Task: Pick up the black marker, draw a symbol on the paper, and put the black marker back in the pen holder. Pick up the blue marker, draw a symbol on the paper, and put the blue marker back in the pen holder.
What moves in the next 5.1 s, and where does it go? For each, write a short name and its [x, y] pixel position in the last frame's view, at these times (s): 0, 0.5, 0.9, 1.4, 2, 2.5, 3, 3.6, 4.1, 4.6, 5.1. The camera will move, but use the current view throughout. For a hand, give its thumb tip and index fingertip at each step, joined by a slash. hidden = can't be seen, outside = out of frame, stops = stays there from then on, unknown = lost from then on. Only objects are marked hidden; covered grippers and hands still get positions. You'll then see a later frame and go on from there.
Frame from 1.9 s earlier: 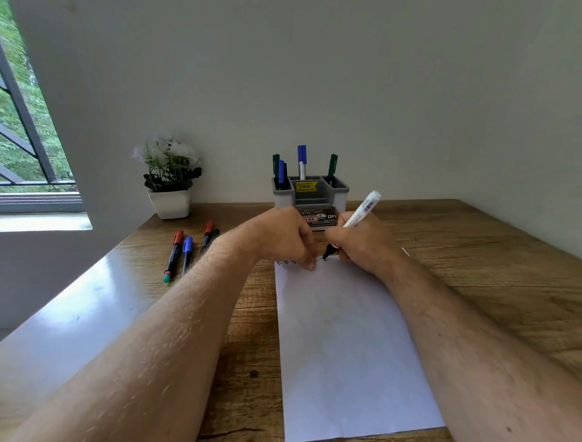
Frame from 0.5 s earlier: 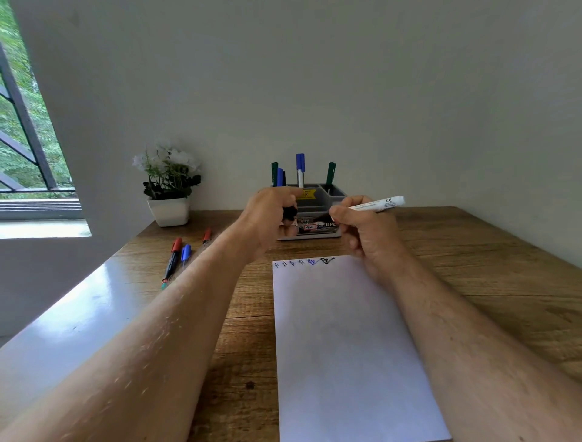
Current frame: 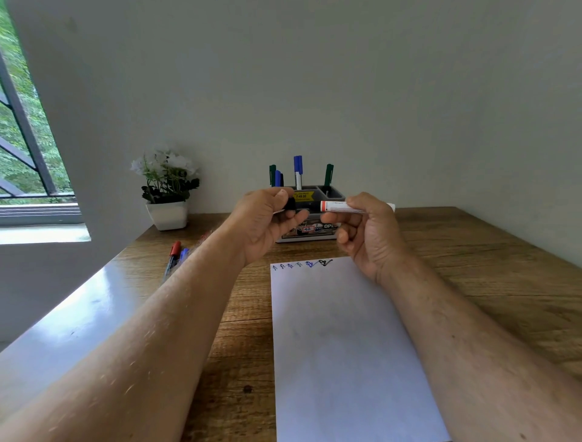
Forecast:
white-barrelled black marker: [350, 207] [348, 207] [315, 216] [314, 216] [294, 185] [306, 142] [311, 167] [310, 178] stops
thick black marker cap: [295, 205] [307, 207] [285, 201] [291, 202] [271, 154] [302, 113] [310, 143] [310, 165] stops
slim blue marker: hidden hidden hidden hidden hidden hidden hidden hidden [232, 276] [232, 276] [254, 273]
blue marker cap: hidden hidden hidden hidden hidden hidden hidden hidden [224, 254] [235, 247] [248, 240]
left hand: [285, 201]/[295, 197] [296, 205]/[301, 195] [278, 187]/[274, 193] [288, 195]/[285, 194] [287, 161]/[267, 140] [310, 125]/[302, 102] [320, 157]/[308, 135] [319, 167]/[306, 151] [262, 203]/[248, 205] [247, 238]/[223, 239] [263, 233]/[242, 239]
right hand: [344, 200]/[329, 206] [341, 199]/[328, 202] [313, 214]/[322, 218] [312, 212]/[322, 221] [332, 198]/[329, 215] [309, 206]/[311, 226] [305, 206]/[308, 229] [306, 206]/[312, 233] [312, 206]/[326, 238] [310, 211]/[313, 234] [310, 211]/[312, 233]

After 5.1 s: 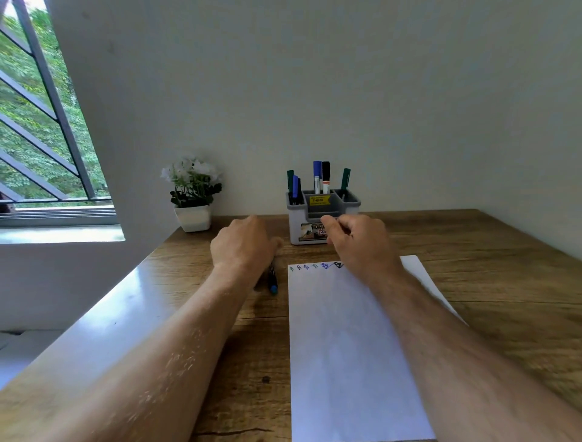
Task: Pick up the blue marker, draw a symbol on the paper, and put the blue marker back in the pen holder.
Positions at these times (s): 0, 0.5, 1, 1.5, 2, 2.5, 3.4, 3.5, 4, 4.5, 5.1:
slim blue marker: [272, 274] [271, 262] [305, 240] [324, 221] [330, 226] [341, 207] [365, 243] [367, 245] [358, 252] [361, 251] [363, 247]
blue marker cap: [266, 243] [277, 237] [308, 205] [320, 207] [316, 217] [304, 210] hidden hidden hidden hidden hidden
left hand: [281, 236]/[261, 241] [281, 237]/[266, 247] [310, 211]/[313, 223] [314, 189]/[316, 201] [311, 202]/[312, 213] [311, 221]/[322, 217] [327, 272]/[337, 263] [326, 270]/[337, 263] [337, 276]/[339, 264] stops
right hand: [325, 216]/[328, 237] [323, 216]/[325, 237] [306, 230]/[308, 232] [329, 222]/[317, 210] [318, 219]/[320, 223] [346, 206]/[339, 195] [343, 243]/[342, 245] [343, 249]/[342, 250] [338, 252]/[349, 258] stops

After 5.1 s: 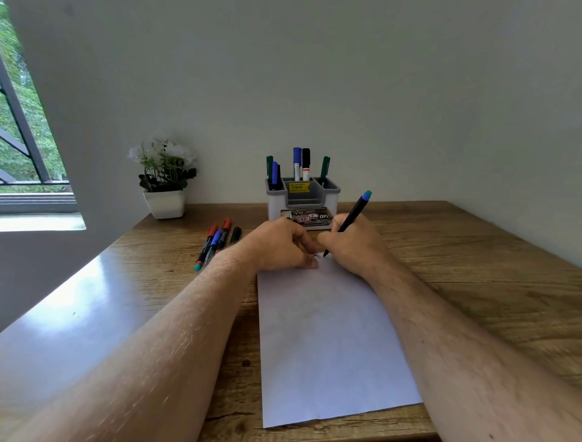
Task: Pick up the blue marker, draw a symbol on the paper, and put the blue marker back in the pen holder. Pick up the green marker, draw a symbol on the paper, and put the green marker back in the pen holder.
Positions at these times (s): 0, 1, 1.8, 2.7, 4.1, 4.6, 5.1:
slim blue marker: [348, 222] [353, 205] [311, 205] [298, 170] [325, 180] stops
blue marker cap: hidden [281, 204] [277, 199] [269, 148] [326, 174] stops
black marker with green end: [234, 240] [234, 240] [234, 240] [234, 240] [234, 240] [234, 240] [235, 255]
slim black marker cap: [236, 234] [236, 234] [236, 234] [236, 234] [236, 234] [236, 234] [256, 208]
left hand: [319, 262]/[318, 251] [271, 194]/[281, 192] [271, 182]/[271, 192] [290, 154]/[261, 141] [306, 161]/[290, 159] [251, 227]/[231, 212] [248, 233]/[238, 224]
right hand: [320, 238]/[333, 243] [330, 196]/[337, 206] [305, 205]/[307, 198] [335, 182]/[337, 205] [315, 201]/[326, 227] [316, 202]/[325, 231] [311, 203]/[322, 232]

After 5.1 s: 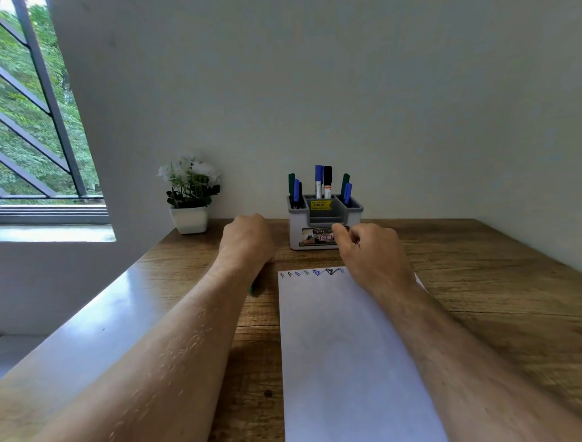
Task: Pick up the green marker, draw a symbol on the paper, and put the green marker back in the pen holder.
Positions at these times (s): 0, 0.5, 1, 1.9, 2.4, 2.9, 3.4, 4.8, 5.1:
black marker with green end: [257, 276] [300, 234] [342, 225] [358, 213] [371, 211] [384, 243] [380, 243] [389, 234] [395, 227]
slim black marker cap: [280, 225] [300, 199] [324, 210] [306, 193] [295, 203] [323, 246] [329, 255] [325, 243] [313, 224]
left hand: [269, 250]/[260, 242] [310, 216]/[299, 187] [324, 200]/[315, 196] [300, 196]/[306, 190] [315, 184]/[315, 219] [338, 271]/[341, 267] [340, 279]/[344, 273] [333, 251]/[338, 242] [312, 231]/[316, 223]
right hand: [334, 223]/[345, 252] [320, 230]/[323, 245] [339, 229]/[326, 231] [353, 206]/[341, 219] [368, 217]/[360, 210] [357, 248]/[355, 252] [352, 253]/[362, 262] [356, 243]/[365, 252] [356, 226]/[355, 224]

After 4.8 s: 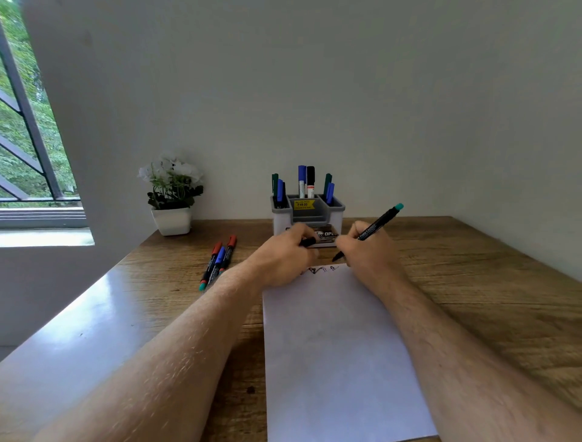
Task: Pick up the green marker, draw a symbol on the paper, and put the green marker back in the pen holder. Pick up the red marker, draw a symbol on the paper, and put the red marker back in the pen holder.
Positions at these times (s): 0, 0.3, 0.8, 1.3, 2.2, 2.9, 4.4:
black marker with green end: [368, 231] [373, 224] [363, 223] [345, 224] [305, 225] [306, 174] [330, 198]
slim black marker cap: [307, 242] [295, 223] [302, 230] [311, 224] [282, 212] [284, 152] [329, 187]
left hand: [316, 249]/[320, 240] [295, 230]/[298, 222] [301, 232]/[304, 228] [293, 218]/[311, 216] [281, 207]/[271, 200] [304, 159]/[279, 143] [245, 235]/[225, 228]
right hand: [337, 241]/[345, 249] [337, 225]/[336, 222] [345, 220]/[334, 221] [329, 223]/[328, 218] [315, 231]/[322, 238] [337, 211]/[339, 228] [330, 219]/[338, 241]

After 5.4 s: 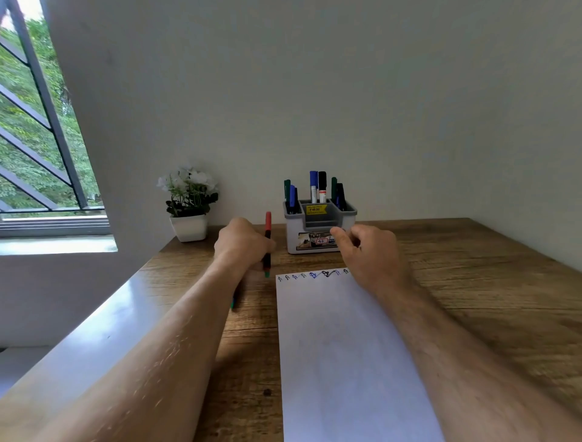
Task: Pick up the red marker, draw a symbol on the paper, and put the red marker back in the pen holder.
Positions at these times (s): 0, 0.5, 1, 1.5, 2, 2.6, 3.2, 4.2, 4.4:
slim red marker: [267, 244] [310, 203] [314, 213] [341, 224] [345, 232] [358, 216] [381, 223] [381, 242] [381, 242]
red marker cap: [268, 221] [303, 175] [302, 177] [316, 206] [321, 220] [306, 199] hidden [331, 270] [330, 268]
left hand: [275, 245]/[265, 241] [315, 220]/[321, 209] [307, 188]/[306, 174] [326, 213]/[324, 209] [314, 204]/[320, 210] [296, 210]/[302, 197] [292, 183]/[290, 224] [346, 281]/[348, 276] [345, 282]/[347, 276]
right hand: [334, 226]/[348, 252] [315, 242]/[317, 245] [319, 248]/[328, 255] [331, 223]/[324, 223] [325, 223]/[332, 240] [360, 212]/[344, 220] [370, 215]/[367, 219] [354, 253]/[361, 262] [352, 255]/[362, 263]

